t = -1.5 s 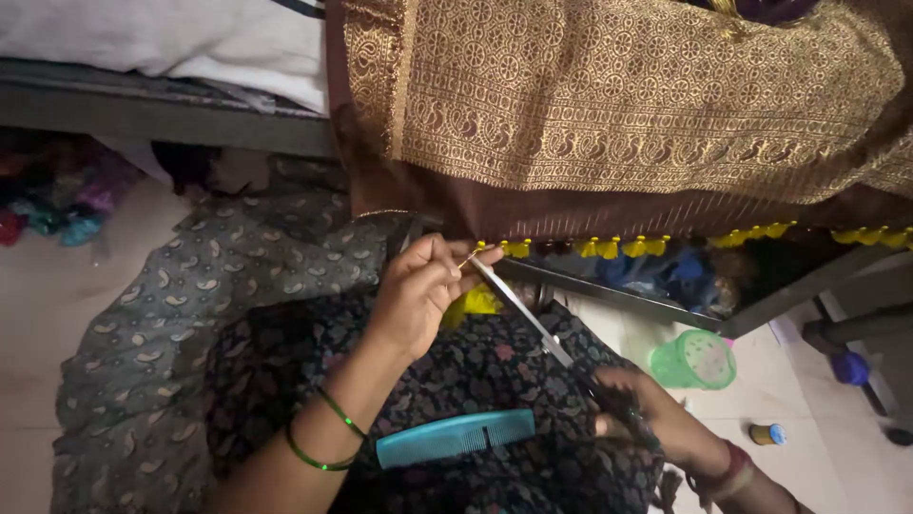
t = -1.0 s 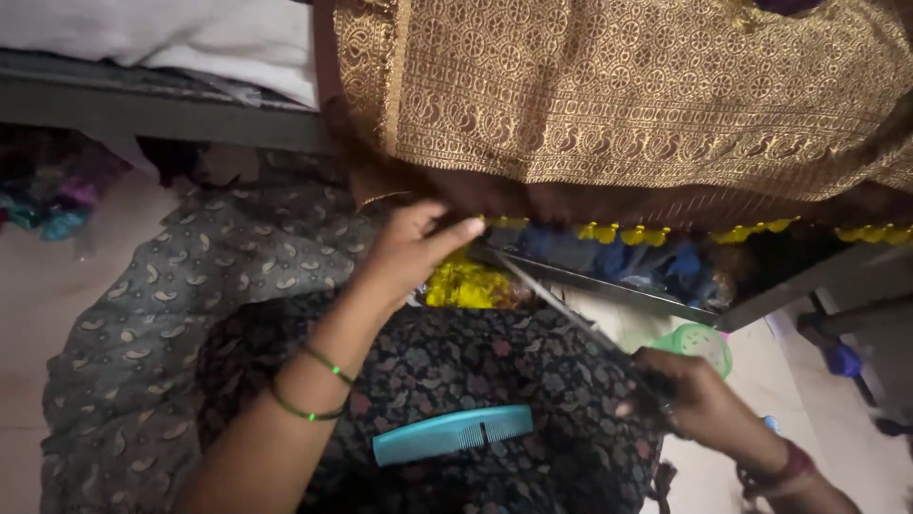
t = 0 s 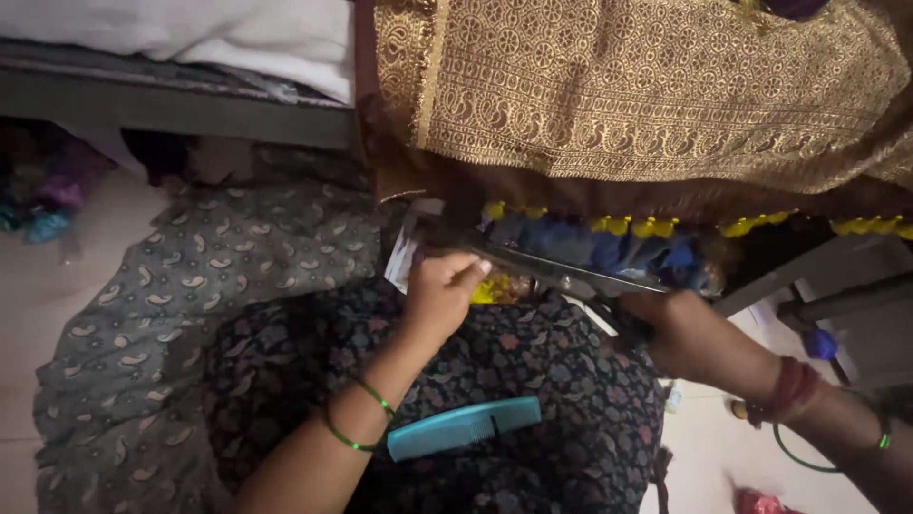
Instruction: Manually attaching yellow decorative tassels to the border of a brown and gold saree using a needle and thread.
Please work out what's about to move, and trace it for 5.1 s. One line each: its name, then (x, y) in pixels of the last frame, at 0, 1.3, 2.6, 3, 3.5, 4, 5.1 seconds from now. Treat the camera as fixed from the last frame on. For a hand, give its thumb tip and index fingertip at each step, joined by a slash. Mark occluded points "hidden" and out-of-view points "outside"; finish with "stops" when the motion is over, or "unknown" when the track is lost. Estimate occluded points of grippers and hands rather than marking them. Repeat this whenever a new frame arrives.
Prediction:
black-handled scissors: (578, 286) (530, 457) stops
brown and gold saree: (635, 103) (584, 121) (599, 127) (612, 121) (604, 116) (608, 116) (625, 117)
yellow thread bundle with needle: hidden hidden (458, 297) (488, 296) (484, 286) (550, 186) (458, 287)
left hand: (486, 264)/(483, 262) (485, 231)/(494, 246) (473, 255)/(491, 274) (489, 269)/(490, 292) (475, 247)/(497, 250) (474, 243)/(495, 260) (462, 257)/(453, 266)
right hand: (617, 347)/(616, 317) (529, 282)/(539, 267) (486, 280)/(487, 273) (532, 263)/(545, 240) (547, 218)/(552, 220) (677, 90)/(700, 85) (477, 274)/(461, 285)

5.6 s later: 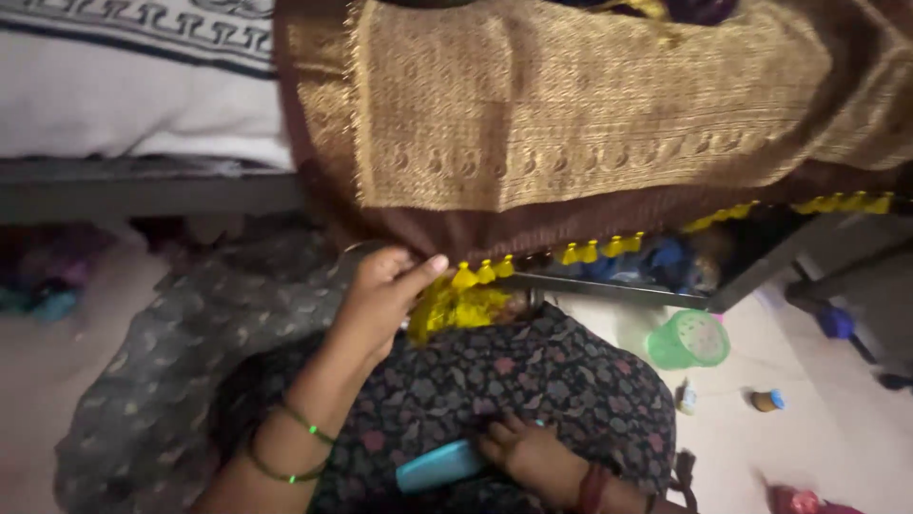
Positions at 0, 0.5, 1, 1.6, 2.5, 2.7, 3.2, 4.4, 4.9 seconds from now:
blue plastic comb: (464, 458) (452, 315) (464, 312) (507, 397) (575, 454) (521, 493) (466, 408) stops
brown and gold saree: (571, 121) (555, 136) (555, 139) (549, 134) (557, 136) (543, 147) (537, 155) (588, 139) (584, 139)
yellow thread bundle with needle: (425, 307) (433, 325) (428, 325) (429, 327) (428, 286) (430, 292) (437, 308) (457, 296) (465, 302)
thin gold thread strand: hidden hidden hidden hidden hidden hidden hidden (680, 22) (523, 232)
left hand: (441, 265)/(421, 283) (444, 279)/(444, 290) (444, 277)/(445, 288) (437, 277)/(443, 290) (459, 280)/(449, 311) (462, 282)/(462, 302) (435, 324)/(439, 312) (451, 287)/(456, 291) (454, 292)/(463, 304)
right hand: (502, 464)/(478, 438) (548, 317)/(501, 287) (548, 309)/(509, 286) (552, 374)/(529, 367) (585, 433)/(573, 421) (530, 476)/(520, 473) (448, 306)/(424, 303) (689, 10)/outside (520, 288)/(501, 276)

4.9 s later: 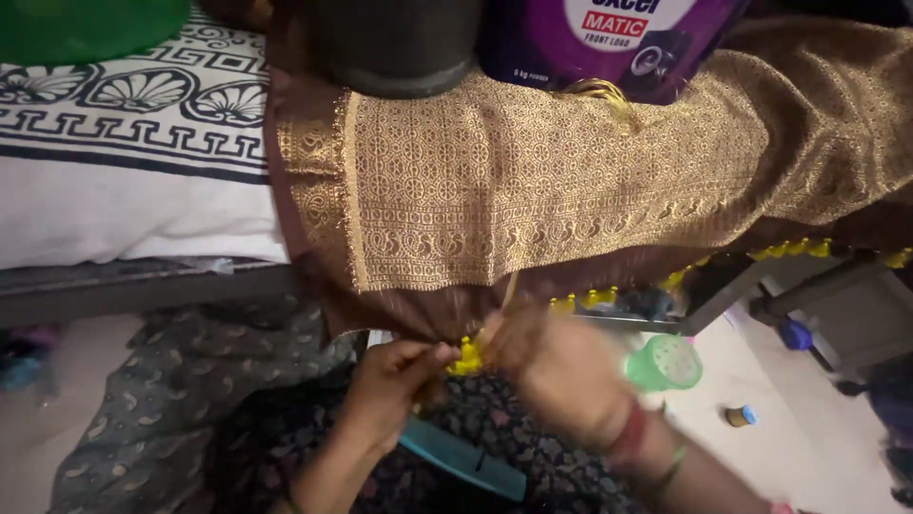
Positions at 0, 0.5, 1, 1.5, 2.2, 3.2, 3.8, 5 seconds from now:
brown and gold saree: (556, 197) (528, 203) (517, 209) (505, 210) (507, 216) (520, 207) (530, 214) (534, 209)
yellow thread bundle with needle: (456, 360) (443, 362) hidden hidden hidden (394, 380) hidden hidden
thin gold thread strand: (508, 296) (465, 351) (425, 402) (439, 421) (435, 413) hidden hidden hidden
left hand: (445, 351)/(454, 361) (422, 351)/(434, 352) (439, 357)/(454, 362) (433, 356)/(450, 361) (434, 362)/(445, 371) (414, 360)/(410, 352) (425, 368)/(420, 360) (418, 374)/(419, 362)
right hand: (510, 351)/(490, 340) (619, 369)/(617, 365) (461, 411)/(459, 389) (459, 397)/(464, 380) (455, 428)/(451, 407) (407, 334)/(406, 324) (459, 396)/(422, 377) (416, 335)/(416, 332)

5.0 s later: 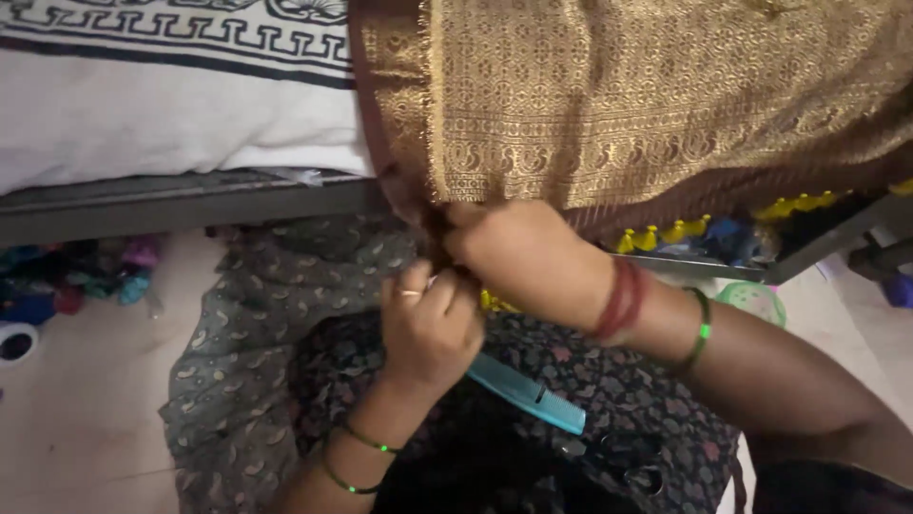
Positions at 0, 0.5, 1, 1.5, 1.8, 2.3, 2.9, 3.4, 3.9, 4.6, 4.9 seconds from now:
brown and gold saree: (613, 111) (584, 111) (591, 112) (599, 106) (614, 108) (619, 107) (626, 111) (609, 107) (617, 109) (614, 103) (617, 101)
yellow thread bundle with needle: hidden (481, 281) (494, 279) (505, 273) (506, 278) (507, 287) (508, 298) (504, 281) (498, 287) (514, 278) (509, 285)
thin gold thread strand: hidden (482, 270) (492, 264) (503, 266) (508, 270) hidden hidden (499, 277) (498, 274) hidden hidden
left hand: (471, 294)/(474, 282) (479, 275)/(470, 268) (492, 274)/(485, 268) (504, 278)/(497, 275) (489, 291)/(492, 278) (487, 283)/(487, 280) (486, 309)/(494, 294) (497, 299)/(496, 285) (480, 281)/(481, 274) (504, 278)/(508, 263) (495, 275)/(487, 268)
right hand: (471, 253)/(470, 250) (500, 262)/(494, 265) (509, 263)/(500, 262) (509, 263)/(513, 260) (542, 288)/(526, 269) (512, 300)/(499, 266) (535, 259)/(526, 249) (516, 285)/(518, 275) (520, 285)/(515, 271) (538, 292)/(531, 277) (523, 278)/(516, 249)

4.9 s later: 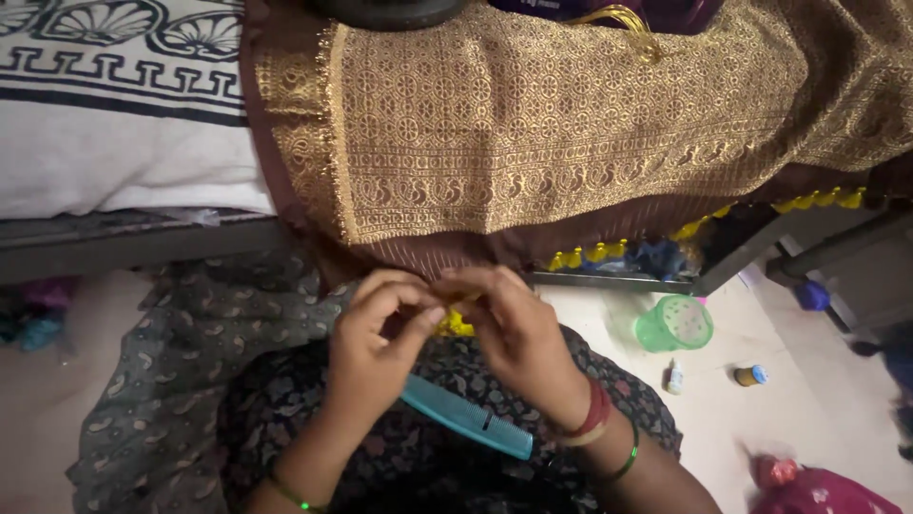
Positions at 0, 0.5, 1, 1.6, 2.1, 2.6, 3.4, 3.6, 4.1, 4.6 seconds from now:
black-handled scissors: (549, 455) (549, 455) (549, 455) (549, 455) (549, 455) (549, 455) (590, 425) (530, 416) (501, 399) (562, 364)
brown and gold saree: (539, 143) (536, 140) (545, 145) (543, 137) (549, 145) (549, 145) (532, 148) (532, 149) (518, 152) (541, 135)
yellow thread bundle with needle: (451, 320) (437, 326) (458, 339) (452, 309) (443, 314) (443, 314) (434, 307) (435, 307) (430, 306) (432, 288)
thin gold thread strand: hidden hidden (459, 303) (448, 321) (437, 309) (436, 298) (422, 295) (422, 300) (415, 304) hidden
left hand: (437, 309)/(429, 303) (443, 316)/(434, 303) (439, 302)/(426, 305) (438, 331)/(434, 324) (434, 330)/(429, 328) (438, 318)/(429, 314) (413, 307)/(409, 312) (412, 317)/(409, 321) (406, 317)/(401, 322) (430, 267)/(418, 291)
right hand: (463, 312)/(453, 285) (452, 311)/(446, 288) (483, 304)/(482, 301) (464, 337)/(467, 332) (578, 490)/(557, 463) outside/(632, 496) (635, 481)/(628, 464) (585, 471)/(585, 450) (549, 451)/(567, 436) (612, 423)/(617, 370)

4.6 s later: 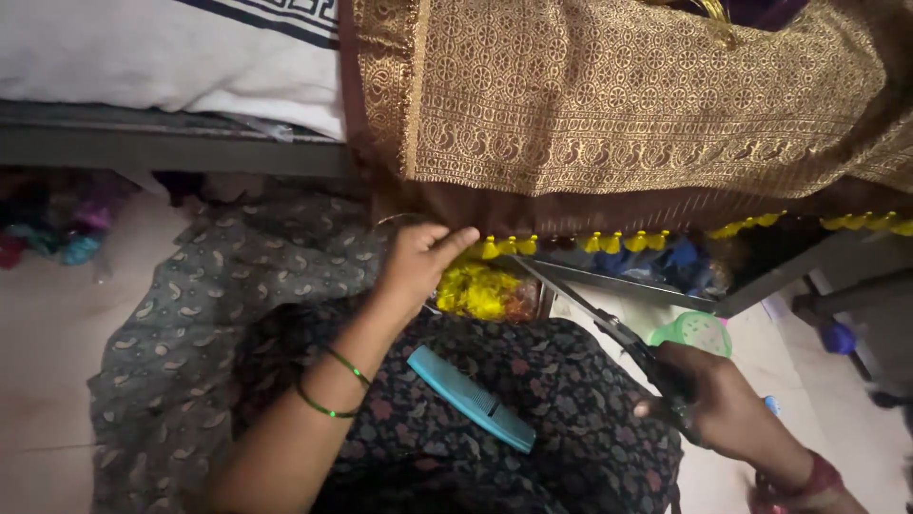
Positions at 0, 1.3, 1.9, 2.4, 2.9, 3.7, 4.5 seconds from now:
black-handled scissors: (613, 328) (625, 370) (580, 445) stops
brown and gold saree: (606, 114) (625, 111) (625, 111) (609, 100) (494, 116) stops
yellow thread bundle with needle: (464, 264) (460, 293) (519, 355) (654, 315) (680, 446) (578, 421) (578, 421)
brown thread bundle with needle: (698, 488) (698, 488) (698, 488) (698, 488) (698, 488) (659, 483) (554, 388)
left hand: (469, 239)/(453, 261) (455, 284)/(463, 286) (528, 314)/(541, 326) (380, 221)/(401, 168) (291, 215)/(299, 221) (303, 239)/(297, 261) (352, 304)/(351, 320)
right hand: (635, 412)/(644, 362) (664, 399)/(629, 371) (534, 394)/(526, 371) (660, 341)/(657, 335) (636, 422)/(643, 416) outside (673, 441)/(679, 437)

